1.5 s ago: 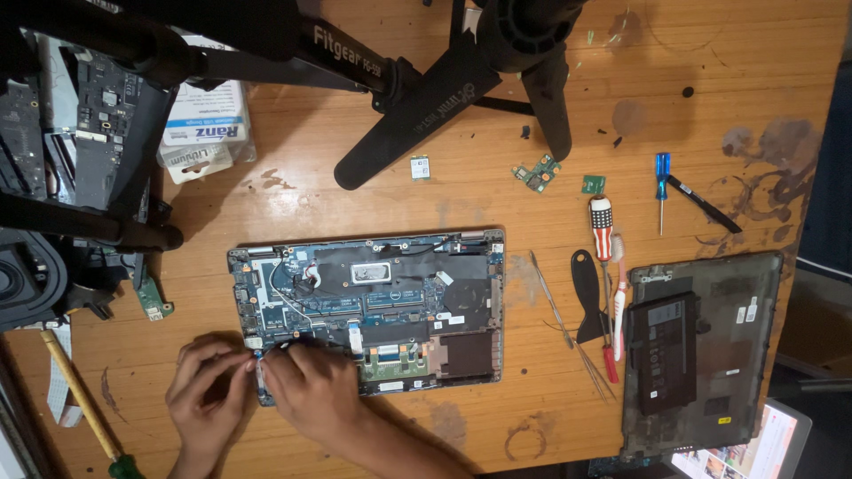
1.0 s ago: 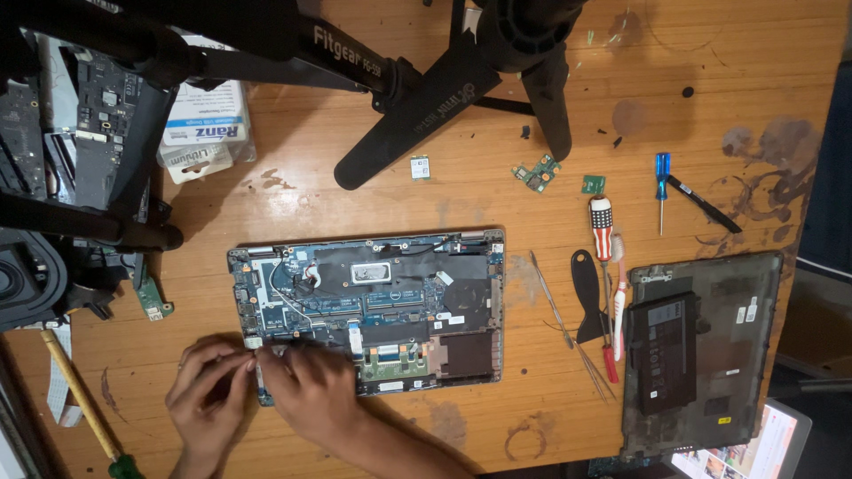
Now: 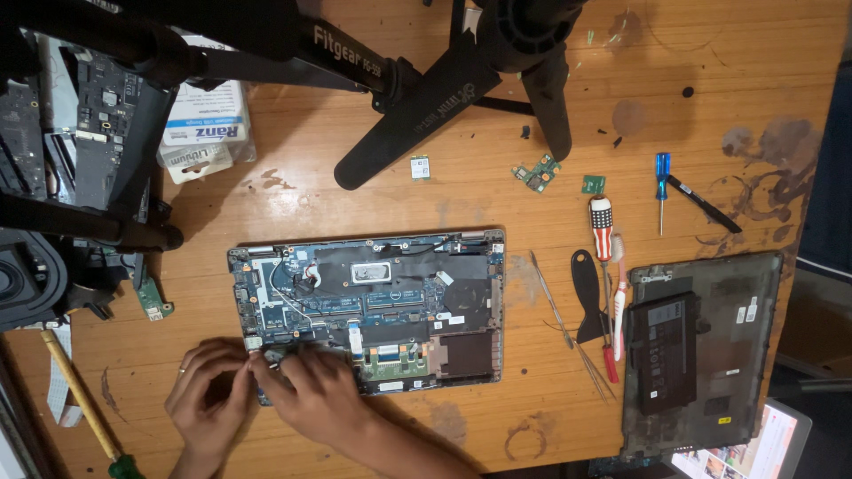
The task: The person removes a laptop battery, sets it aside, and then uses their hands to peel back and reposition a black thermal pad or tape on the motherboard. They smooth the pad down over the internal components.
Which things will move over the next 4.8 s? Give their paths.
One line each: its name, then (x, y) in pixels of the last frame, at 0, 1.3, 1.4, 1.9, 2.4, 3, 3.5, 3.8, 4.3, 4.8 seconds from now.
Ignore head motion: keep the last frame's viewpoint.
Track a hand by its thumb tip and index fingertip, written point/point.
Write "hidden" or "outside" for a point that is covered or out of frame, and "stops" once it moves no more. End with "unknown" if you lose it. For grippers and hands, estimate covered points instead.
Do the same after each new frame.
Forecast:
left hand: (252, 360)/(240, 359) (249, 374)/(239, 363) (245, 375)/(234, 365) (265, 404)/(263, 374) (255, 368)/(267, 343) (257, 357)/(261, 337) (255, 363)/(264, 338) (274, 376)/(267, 340) (255, 358)/(261, 338) (257, 352)/(263, 333)
right hand: (274, 377)/(259, 356) (279, 363)/(285, 345) (279, 363)/(286, 351) (298, 362)/(307, 357) (301, 374)/(318, 367) (298, 375)/(315, 365) (294, 376)/(312, 364) (295, 378)/(311, 364) (293, 379)/(310, 365) (289, 385)/(308, 369)

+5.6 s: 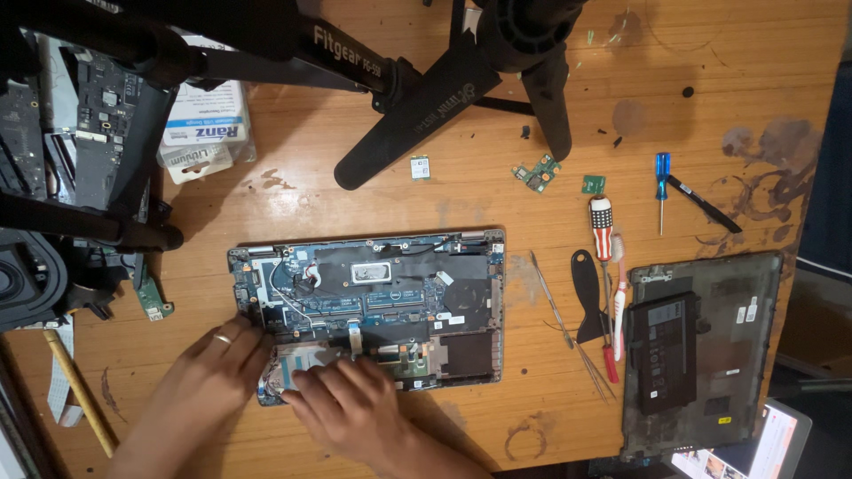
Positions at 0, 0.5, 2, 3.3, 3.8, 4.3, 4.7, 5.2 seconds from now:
left hand: (246, 368)/(265, 340) (239, 366)/(261, 342) (260, 389)/(263, 371) (264, 390)/(255, 380) (271, 381)/(250, 376) (267, 385)/(255, 374) (269, 384)/(261, 349) (240, 362)/(248, 343)
right hand: (283, 397)/(304, 381) (285, 397)/(304, 378) (270, 365)/(283, 361) (264, 363)/(278, 359) (287, 371)/(277, 355) (298, 369)/(272, 350) (317, 380)/(298, 354) (521, 350)/(527, 337)

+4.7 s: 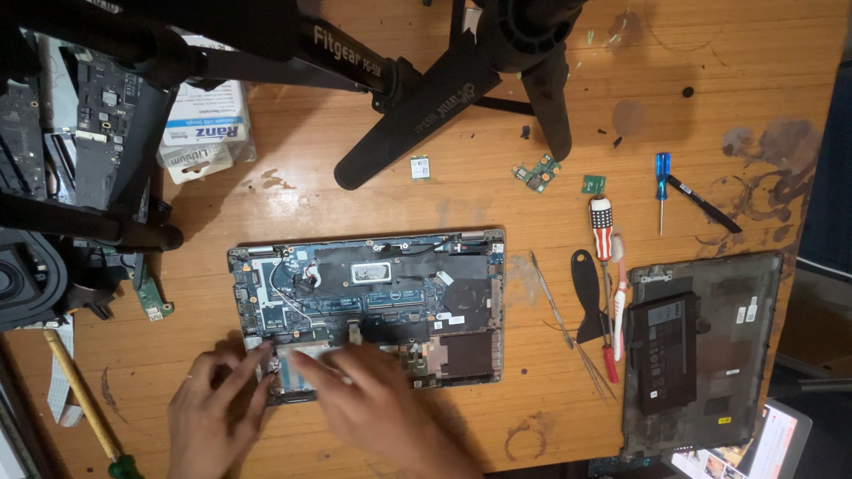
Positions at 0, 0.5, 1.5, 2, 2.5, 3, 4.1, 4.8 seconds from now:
left hand: (270, 384)/(262, 350) (241, 362)/(250, 343) (257, 368)/(268, 351) (256, 363)/(266, 352) (236, 331)/(226, 314) (236, 344)/(233, 321) (228, 322)/(229, 308) (382, 291)/(388, 264)
right hand: (319, 380)/(300, 355) (523, 350)/(529, 338) (503, 364)/(504, 356) (491, 347)/(496, 332) (483, 336)/(496, 311) (484, 348)/(499, 316) (431, 319)/(467, 270) (439, 321)/(463, 275)

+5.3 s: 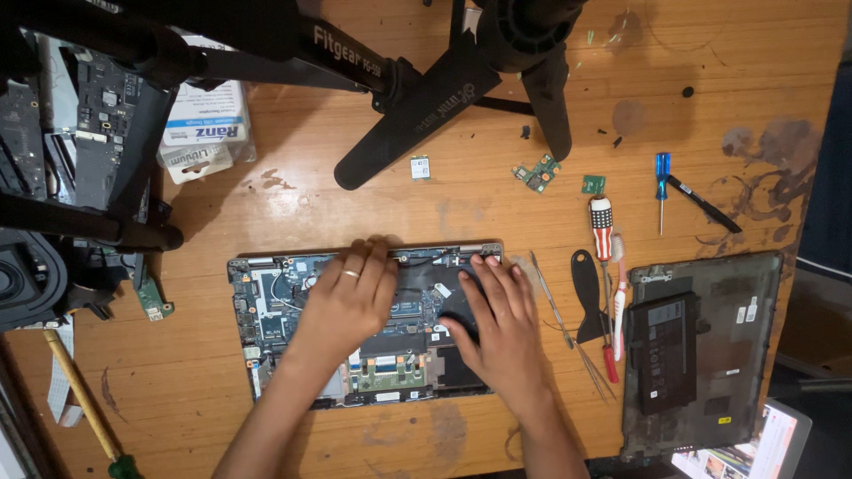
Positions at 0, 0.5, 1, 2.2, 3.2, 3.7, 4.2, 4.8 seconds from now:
left hand: (381, 277)/(384, 260) (400, 276)/(394, 269) (402, 286)/(407, 270) (488, 300)/(490, 261) (494, 298)/(486, 253) (484, 291)/(482, 257) (466, 307)/(438, 256) (406, 301)/(404, 263)
right hand: (441, 322)/(463, 277) (440, 319)/(463, 275) (497, 289)/(501, 263) (512, 292)/(513, 264) (507, 293)/(506, 267) (496, 288)/(491, 260) (465, 299)/(485, 261) (455, 316)/(494, 264)

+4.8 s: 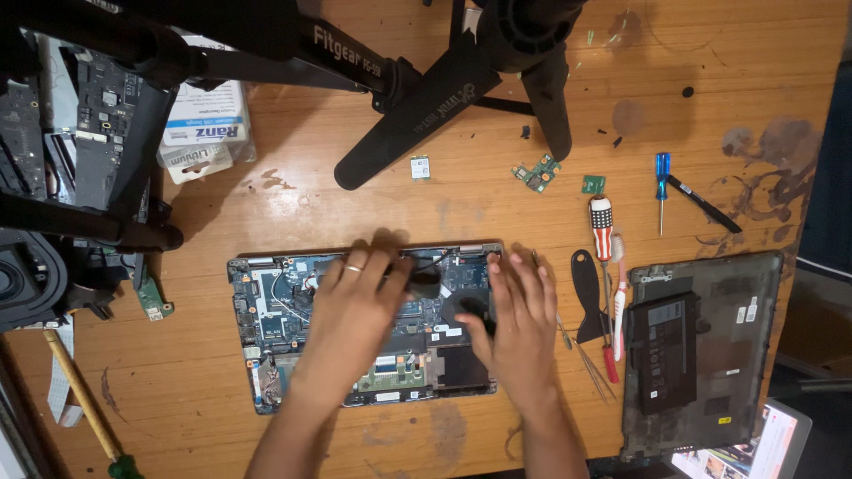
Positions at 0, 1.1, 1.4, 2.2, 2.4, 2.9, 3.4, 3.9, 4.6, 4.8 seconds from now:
left hand: (406, 300)/(405, 261) (380, 279)/(388, 259) (381, 277)/(391, 258) (381, 281)/(392, 256) (381, 285)/(393, 260) (385, 289)/(394, 272) (382, 286)/(394, 263) (376, 283)/(390, 256) (388, 293)/(392, 260) (384, 292)/(391, 258)
right hand: (456, 315)/(494, 263) (460, 303)/(494, 264) (462, 302)/(490, 267) (461, 304)/(487, 273) (461, 305)/(487, 273) (459, 305)/(483, 274) stops

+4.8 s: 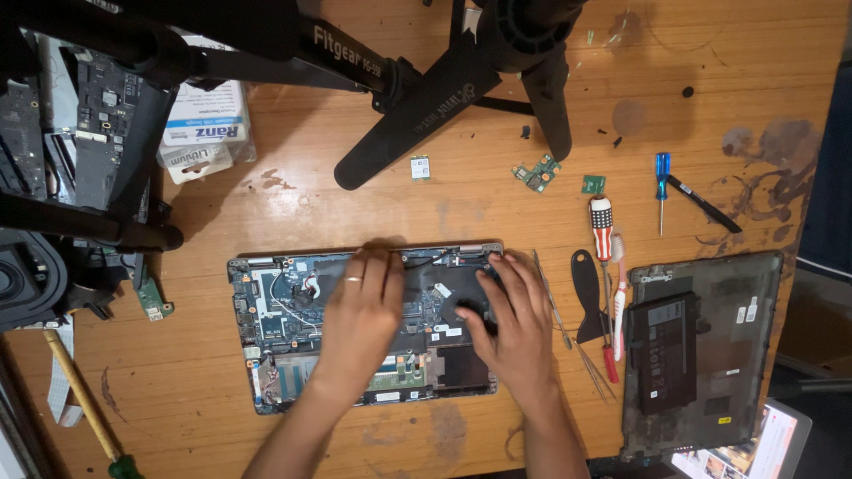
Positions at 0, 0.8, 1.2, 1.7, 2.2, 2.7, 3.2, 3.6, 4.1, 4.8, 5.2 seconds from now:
left hand: (384, 293)/(390, 258) (373, 289)/(388, 255) (369, 283)/(382, 254) (372, 288)/(381, 255) (369, 287)/(382, 253) (383, 293)/(382, 262) (401, 278)/(395, 262) (385, 269)/(394, 262) (390, 266)/(398, 221) (389, 258)/(383, 252) (389, 254)/(381, 251)

